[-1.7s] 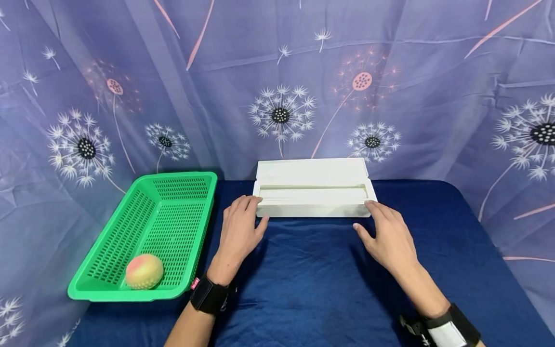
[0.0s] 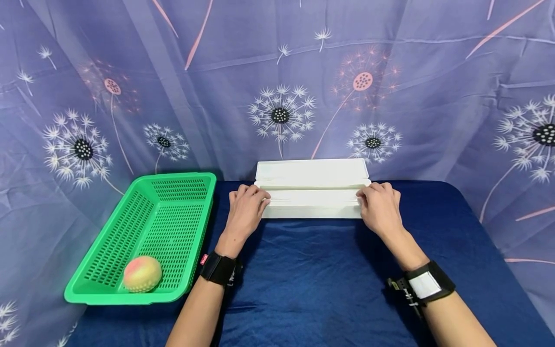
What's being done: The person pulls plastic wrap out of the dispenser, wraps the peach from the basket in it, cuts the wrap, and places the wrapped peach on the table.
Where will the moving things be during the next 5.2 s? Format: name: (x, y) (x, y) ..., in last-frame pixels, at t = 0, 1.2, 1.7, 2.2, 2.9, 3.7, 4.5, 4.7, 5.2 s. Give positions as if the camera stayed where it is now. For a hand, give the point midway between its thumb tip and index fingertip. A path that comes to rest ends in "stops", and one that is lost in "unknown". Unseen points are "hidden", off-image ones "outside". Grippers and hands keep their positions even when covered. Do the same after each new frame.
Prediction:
left hand: (272, 199) (272, 198) (271, 196) (270, 194) (268, 192) (268, 191) (267, 189) stops
right hand: (362, 197) (366, 194) (365, 193) (366, 191) (367, 187) (369, 185) (371, 182) (372, 180) (373, 177)

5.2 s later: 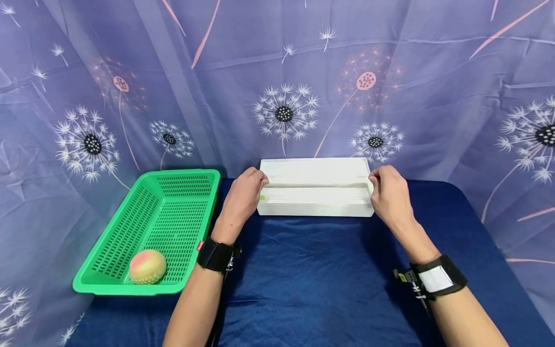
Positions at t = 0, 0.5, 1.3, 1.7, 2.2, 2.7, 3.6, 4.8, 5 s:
clear plastic wrap: (317, 189) (317, 187) (318, 185) (318, 183) (318, 181) (318, 180) (319, 178) stops
left hand: (270, 182) (269, 179) (269, 177) (269, 175) (268, 172) (269, 171) (268, 168) stops
right hand: (375, 176) (376, 173) (377, 169) (377, 168) (378, 166) (380, 164) (381, 160) stops

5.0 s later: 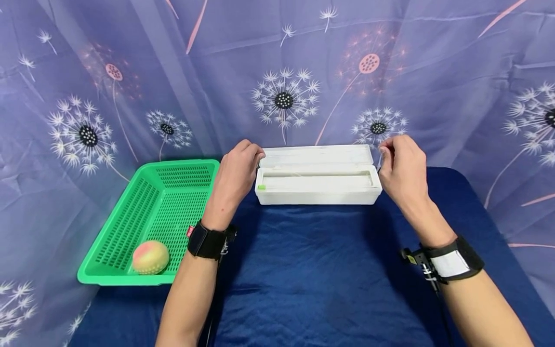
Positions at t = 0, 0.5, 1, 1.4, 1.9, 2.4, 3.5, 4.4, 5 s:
left hand: (265, 156) (266, 154) (265, 153) (264, 152) (264, 151) (264, 149) (261, 147) stops
right hand: (386, 146) (388, 146) (389, 145) (391, 143) (392, 141) (394, 139) (399, 137) (401, 134) (402, 132)

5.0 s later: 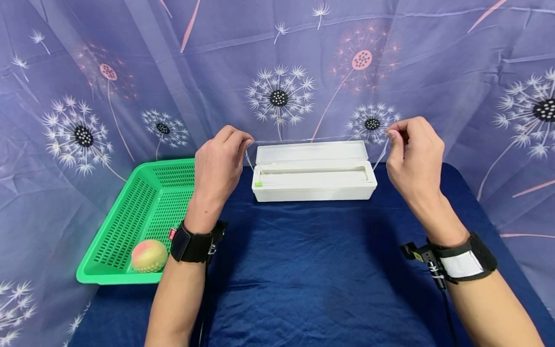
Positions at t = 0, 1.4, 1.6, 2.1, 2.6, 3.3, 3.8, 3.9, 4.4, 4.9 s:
clear plastic wrap: (318, 155) (319, 150) (319, 149) (320, 147) (319, 145) (320, 142) (320, 139) (320, 139) (320, 136) (321, 134)
left hand: (254, 141) (253, 130) (253, 129) (253, 126) (253, 121) (253, 115) (252, 113) (252, 112) (251, 108) (249, 105)
right hand: (395, 127) (402, 120) (401, 118) (402, 114) (404, 111) (405, 106) (406, 101) (406, 100) (407, 96) (408, 91)

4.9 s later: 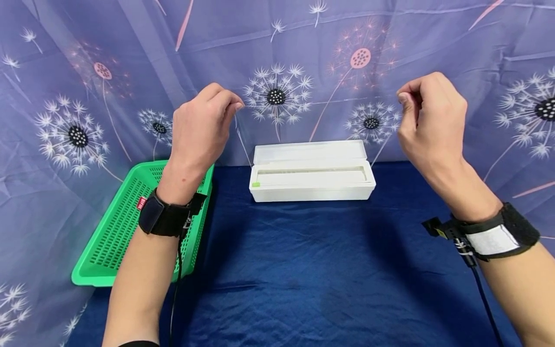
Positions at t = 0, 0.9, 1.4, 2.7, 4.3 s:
clear plastic wrap: (317, 135) (317, 131) (317, 127) (317, 120) (316, 109)
left hand: (244, 105) (241, 99) (239, 93) (230, 78) (221, 59)
right hand: (407, 90) (411, 83) (413, 76) (423, 56) (435, 33)

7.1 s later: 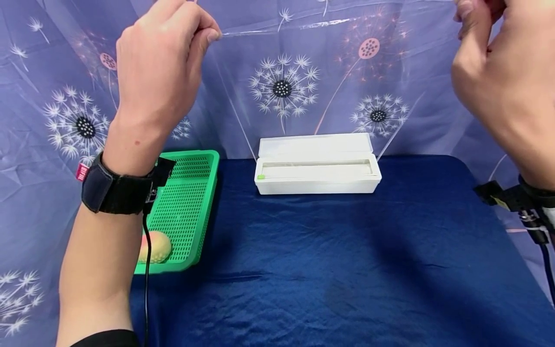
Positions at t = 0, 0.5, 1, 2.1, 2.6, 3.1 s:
clear plastic wrap: (329, 87) (332, 97) (337, 113) (338, 157) (336, 178) (328, 200)
left hand: (217, 25) (217, 42) (218, 68) (217, 141) (226, 165) (244, 193)

